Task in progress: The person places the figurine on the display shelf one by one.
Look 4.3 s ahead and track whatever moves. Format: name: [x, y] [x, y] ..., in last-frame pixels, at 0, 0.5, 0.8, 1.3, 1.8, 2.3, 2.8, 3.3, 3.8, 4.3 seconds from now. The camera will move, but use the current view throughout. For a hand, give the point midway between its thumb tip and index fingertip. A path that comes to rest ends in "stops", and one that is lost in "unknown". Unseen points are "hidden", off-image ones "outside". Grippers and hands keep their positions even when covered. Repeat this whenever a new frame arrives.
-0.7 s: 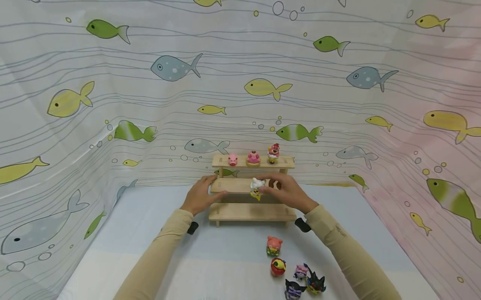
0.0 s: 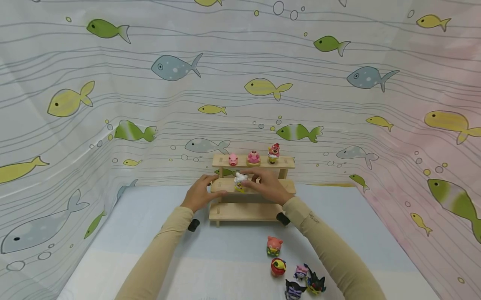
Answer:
right hand: [236, 179] [229, 176] [227, 175] [227, 176] [231, 174] [246, 188] [264, 206] [269, 231] [269, 242] [267, 247]

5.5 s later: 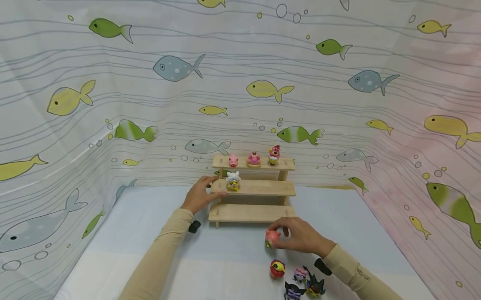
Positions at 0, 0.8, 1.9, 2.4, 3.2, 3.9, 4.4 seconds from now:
green figurine with pink hood: [272, 238] [267, 216] [256, 184] stops
right hand: [265, 239] [261, 216] [250, 182] [249, 179] [250, 178] [272, 190] [295, 224]

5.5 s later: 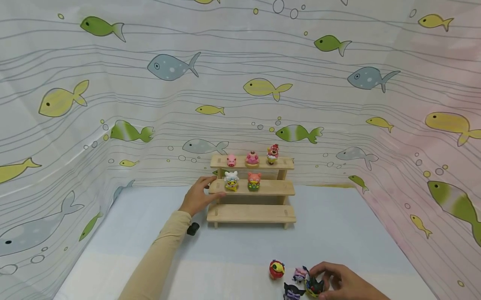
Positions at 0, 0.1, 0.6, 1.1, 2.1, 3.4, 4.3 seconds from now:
yellow figurine with spiky black hood: [314, 286] [314, 286] [315, 286] [316, 283] [315, 253] [296, 217] [283, 195]
right hand: [311, 283] [312, 284] [313, 286] [316, 282] [313, 254] [294, 218] [284, 195]

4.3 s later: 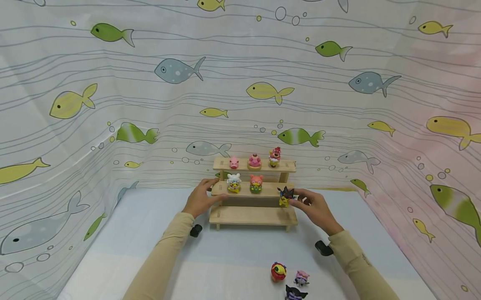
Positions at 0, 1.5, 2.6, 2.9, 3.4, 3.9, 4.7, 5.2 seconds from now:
yellow figurine with spiky black hood: [285, 197] [278, 185] stops
right hand: [286, 197] [277, 185] [291, 209] [297, 235] [304, 265] [302, 276] [297, 279] [297, 279]

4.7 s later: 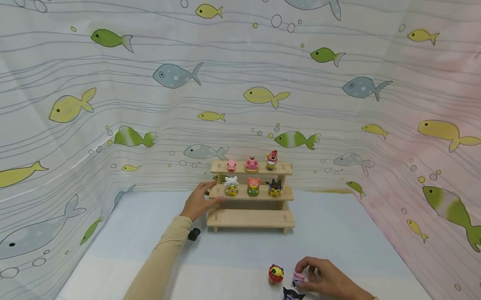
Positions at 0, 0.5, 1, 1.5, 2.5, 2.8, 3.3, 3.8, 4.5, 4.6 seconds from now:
small pink and purple figurine: [298, 280] [298, 280] [297, 268] [294, 255] [270, 229] [262, 223] [248, 216] [234, 215] [229, 215] [229, 214]
right hand: [295, 280] [294, 280] [293, 268] [290, 255] [266, 230] [257, 223] [243, 217] [229, 215] [223, 214] [223, 215]

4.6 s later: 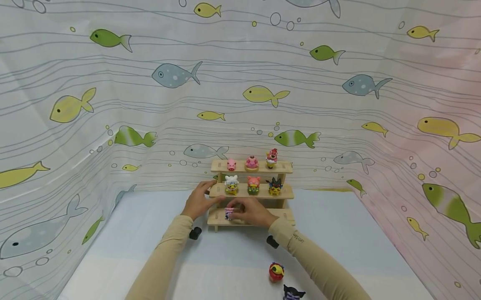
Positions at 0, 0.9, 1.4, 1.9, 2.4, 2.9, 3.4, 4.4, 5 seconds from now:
right hand: [224, 214] [226, 213] [243, 216] [265, 239] [272, 264] [273, 273] [272, 273] [272, 270] [268, 269]

